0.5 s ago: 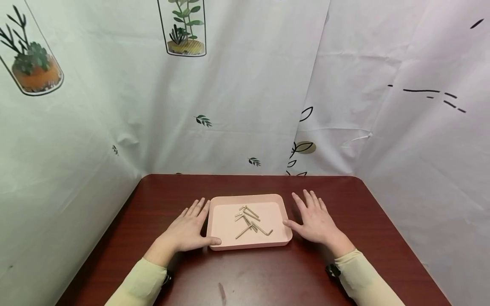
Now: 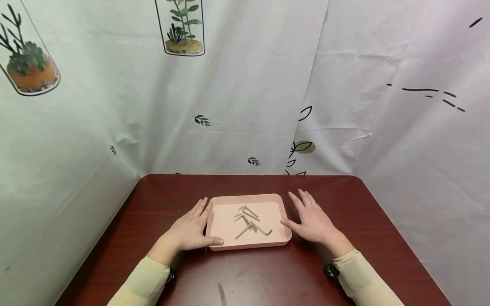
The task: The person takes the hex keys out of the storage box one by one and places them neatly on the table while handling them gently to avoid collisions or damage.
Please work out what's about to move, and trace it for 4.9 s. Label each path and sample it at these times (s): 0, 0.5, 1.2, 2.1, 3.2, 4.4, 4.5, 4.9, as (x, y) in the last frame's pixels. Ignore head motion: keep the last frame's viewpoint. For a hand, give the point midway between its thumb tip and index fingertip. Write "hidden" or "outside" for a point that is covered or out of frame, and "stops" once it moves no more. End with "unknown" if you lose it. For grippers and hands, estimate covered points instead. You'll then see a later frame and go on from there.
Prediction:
right hand: (284, 208) (280, 209) (272, 208) (264, 209) (259, 212) (254, 214) stops

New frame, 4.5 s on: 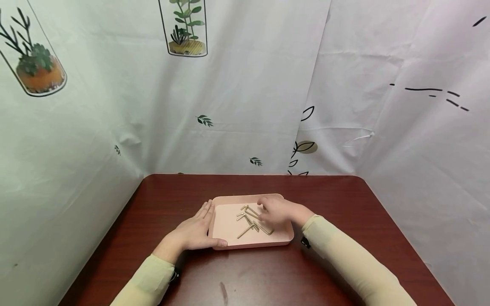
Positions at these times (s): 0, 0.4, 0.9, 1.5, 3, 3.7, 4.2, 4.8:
right hand: (256, 212) (255, 211) (251, 211) (250, 212) stops

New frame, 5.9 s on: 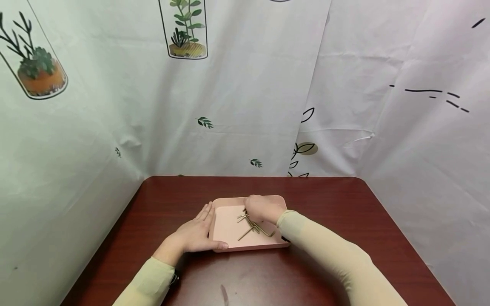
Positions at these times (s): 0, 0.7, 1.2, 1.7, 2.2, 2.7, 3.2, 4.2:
brass-colored hex key: (246, 210) (247, 208) (250, 203) (256, 199) (260, 197) (264, 197) (271, 194) (283, 193)
right hand: (247, 214) (248, 213) (251, 206) (256, 204) (260, 203) (265, 202) (272, 199) (284, 200)

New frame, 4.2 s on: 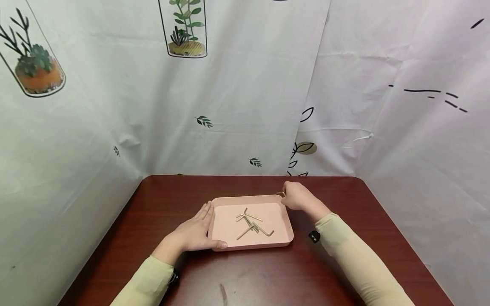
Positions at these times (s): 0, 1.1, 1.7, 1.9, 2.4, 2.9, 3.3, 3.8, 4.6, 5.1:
brass-colored hex key: (282, 193) (294, 194) (299, 195) (300, 197) (300, 199) (301, 201) stops
right hand: (283, 199) (297, 202) (302, 203) (303, 204) (305, 207) (305, 209) (306, 209) (305, 208) (305, 210) (303, 205)

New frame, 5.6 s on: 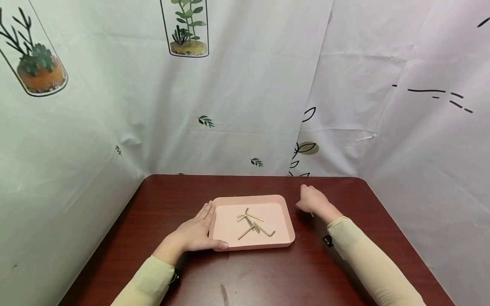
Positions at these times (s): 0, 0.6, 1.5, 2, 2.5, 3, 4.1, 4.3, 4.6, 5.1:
right hand: (301, 202) (294, 200) (286, 200) (279, 202) (271, 205) (265, 213) (261, 227) (261, 226) (261, 228) (261, 231)

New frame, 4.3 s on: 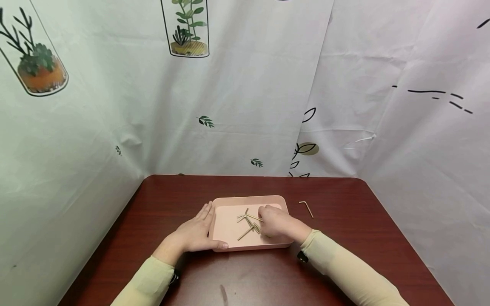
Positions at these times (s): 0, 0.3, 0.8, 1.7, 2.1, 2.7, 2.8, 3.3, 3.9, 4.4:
brass-colored hex key: hidden hidden hidden (259, 226) (258, 226) (258, 226) (258, 226) (259, 224) (261, 222) (264, 215)

